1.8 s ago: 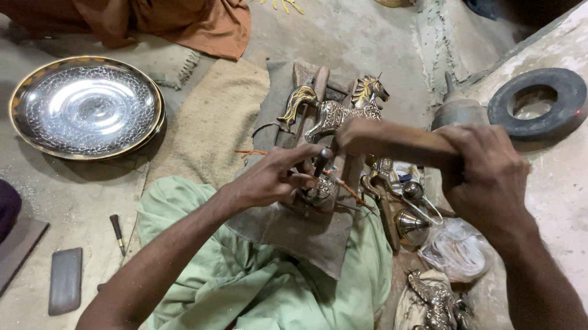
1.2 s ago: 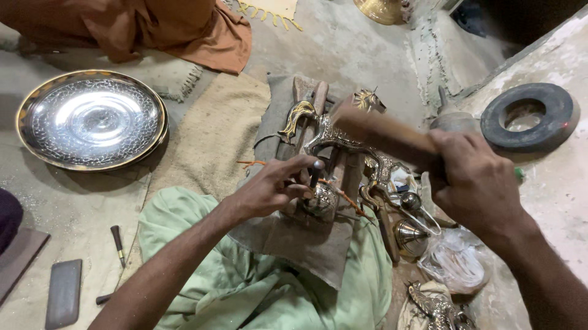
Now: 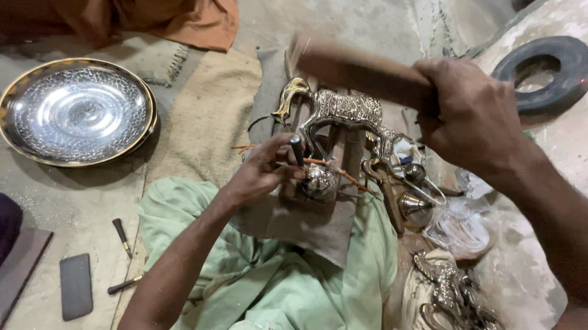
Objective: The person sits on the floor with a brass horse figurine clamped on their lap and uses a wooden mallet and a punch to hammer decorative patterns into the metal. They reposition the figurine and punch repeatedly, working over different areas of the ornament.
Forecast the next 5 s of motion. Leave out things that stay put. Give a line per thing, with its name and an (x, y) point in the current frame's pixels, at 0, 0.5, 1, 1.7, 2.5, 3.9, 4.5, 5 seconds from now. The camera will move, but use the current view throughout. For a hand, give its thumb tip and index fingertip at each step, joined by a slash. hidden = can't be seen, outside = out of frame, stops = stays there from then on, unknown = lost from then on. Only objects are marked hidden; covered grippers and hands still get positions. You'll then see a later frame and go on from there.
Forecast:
wooden mallet stick: (400, 86) (392, 76) (385, 80) (415, 84) (417, 76) (440, 155) (423, 155) (430, 145)
dark-handled metal punch: (299, 154) (295, 152) (293, 151) (291, 152) (287, 151) (331, 158) (324, 157) (323, 153)
left hand: (295, 172)/(301, 144) (296, 171)/(299, 142) (298, 171)/(298, 138) (295, 168)/(292, 130) (294, 167)/(290, 129) (323, 175)/(343, 146) (318, 172)/(332, 145) (315, 172)/(329, 144)
right hand: (422, 95)/(418, 74) (416, 100)/(412, 68) (412, 100)/(395, 62) (414, 98)/(388, 71) (420, 98)/(395, 75) (429, 168)/(443, 141) (434, 177)/(432, 151) (436, 170)/(433, 138)

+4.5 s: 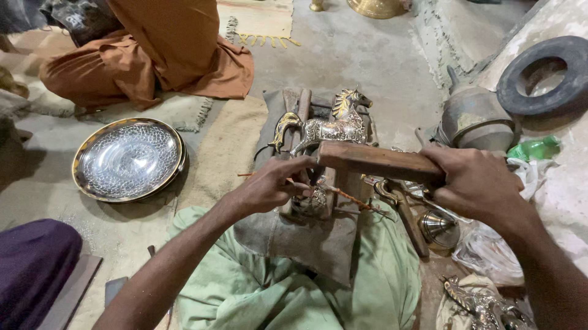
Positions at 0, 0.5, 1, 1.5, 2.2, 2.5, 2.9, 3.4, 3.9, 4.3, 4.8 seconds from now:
wooden mallet stick: (415, 168) (415, 157) (412, 147) (407, 156) (396, 140) (366, 118) (364, 122) (356, 120) (351, 114) (335, 113) (312, 103)
dark-handled metal punch: (314, 176) (313, 173) (310, 174) (307, 175) (305, 172) (302, 174) (299, 174) (295, 174) (293, 174) (288, 173) (287, 173)
left hand: (310, 191)/(320, 165) (308, 191)/(318, 164) (307, 191)/(314, 167) (305, 191)/(312, 163) (301, 189)/(311, 162) (296, 189)/(308, 163) (296, 190)/(304, 162) (294, 190)/(300, 165) (296, 190)/(297, 166) (295, 189)/(296, 163) (293, 188)/(293, 158)
right hand: (429, 188)/(423, 163) (427, 180)/(419, 150) (420, 169)/(414, 148) (440, 174)/(415, 139) (424, 155)/(400, 120) (403, 143)/(394, 104) (409, 139)/(382, 111) (402, 131)/(387, 113) (392, 125)/(372, 109) (388, 124)/(364, 115) (369, 108)/(341, 97)

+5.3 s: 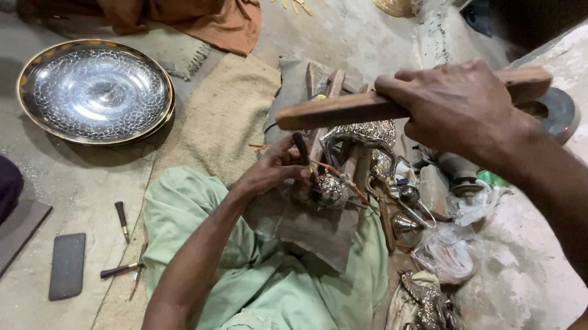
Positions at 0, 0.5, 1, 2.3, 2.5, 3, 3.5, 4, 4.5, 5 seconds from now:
wooden mallet stick: (413, 101) (387, 118) (342, 135) (399, 254) (432, 268) (432, 268) (432, 268) (401, 253) (385, 246) (383, 248)
dark-handled metal punch: (305, 156) (292, 140) (295, 112) (274, 113) (281, 101) (319, 99) (360, 104) (328, 95) (365, 190) (367, 197)
engraved brass horse figurine: (360, 132) (360, 132) (363, 129) (351, 124) (351, 124) (363, 125) (380, 125) (372, 122) stops
left hand: (310, 172)/(313, 135) (300, 155)/(297, 127) (303, 128)/(301, 106) (277, 132)/(275, 111) (283, 123)/(282, 102) (324, 117)/(325, 98) (365, 118)/(367, 103) (332, 116)/(333, 96) (347, 197)/(374, 181) (351, 201)/(380, 190)
right hand: (420, 102)/(388, 93) (410, 132)/(385, 117) (332, 170)/(334, 142) (374, 258)/(388, 251) (388, 217)/(384, 211) (385, 157)/(392, 147) (376, 151)/(385, 149) (374, 139)/(386, 136) (380, 247)/(388, 226) (377, 253)/(392, 248)

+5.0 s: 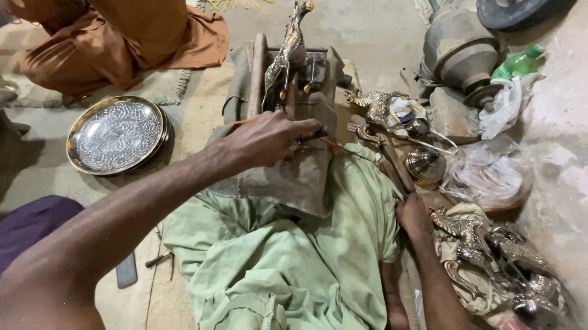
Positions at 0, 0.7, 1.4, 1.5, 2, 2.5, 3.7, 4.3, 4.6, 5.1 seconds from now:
wooden mallet stick: (404, 192) (372, 173) (376, 175) (364, 173) (381, 184) (387, 166) (385, 155) (385, 149) (396, 146) (422, 140)
dark-handled metal punch: (311, 137) (307, 138) (301, 141) (300, 141) (301, 141) (300, 142) (297, 140) stops
left hand: (297, 145)/(321, 125) (289, 147)/(314, 128) (285, 151)/(307, 130) (284, 150)/(306, 132) (286, 151)/(307, 131) (287, 154)/(304, 134) (286, 154)/(304, 129) (286, 155)/(303, 128) stops
right hand: (393, 198)/(411, 189) (357, 179)/(378, 150) (357, 176)/(380, 158) (354, 185)/(373, 159) (349, 187)/(364, 170) (376, 173)/(384, 163) (382, 162)/(388, 148) (380, 160)/(389, 153) (393, 154)/(402, 145) (391, 148)/(402, 146)

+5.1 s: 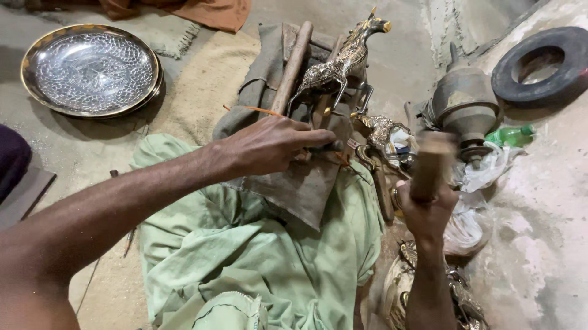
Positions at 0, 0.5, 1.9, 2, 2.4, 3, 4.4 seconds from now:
wooden mallet stick: (427, 182) (449, 174) (428, 164) (455, 161) (431, 156) (452, 152) (427, 117)
dark-handled metal punch: (323, 147) (325, 146) (321, 141) (317, 141) (313, 138) (306, 137) (292, 130)
left hand: (307, 157)/(337, 136) (303, 152)/(335, 135) (294, 149)/(331, 127) (294, 150)/(330, 127) (298, 149)/(327, 128) (290, 147)/(317, 123) (282, 145)/(299, 121)
right hand: (400, 181)/(411, 182) (403, 177)/(419, 173) (419, 170)/(429, 167) (418, 174)/(431, 166) (418, 166)/(425, 166) (422, 166)/(430, 155) (415, 144)/(422, 120)

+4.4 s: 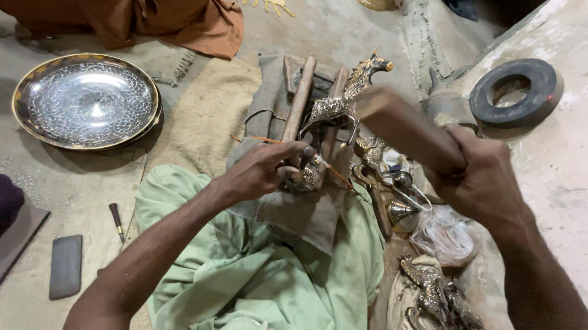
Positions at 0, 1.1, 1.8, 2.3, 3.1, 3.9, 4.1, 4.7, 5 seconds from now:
wooden mallet stick: (432, 147) (416, 145) (403, 138) (409, 126) (368, 188) (363, 241) (365, 236) (380, 235) (368, 234)
dark-handled metal punch: (304, 160) (291, 158) (287, 156) (283, 151) (291, 163) (337, 181) stops
left hand: (295, 174)/(311, 152) (289, 172)/(296, 147) (288, 169)/(292, 144) (289, 167)/(292, 141) (296, 172)/(302, 147) (324, 188)/(351, 174) (324, 190)/(349, 177) (317, 186)/(347, 173) (320, 188)/(345, 173)
right hand: (422, 171)/(427, 150) (430, 152)/(426, 134) (415, 143)/(416, 132) (420, 135)/(420, 125) (369, 214)/(382, 191) (351, 264)/(353, 251) (353, 261)/(357, 249) (360, 256)/(367, 248) (359, 257)/(367, 246)

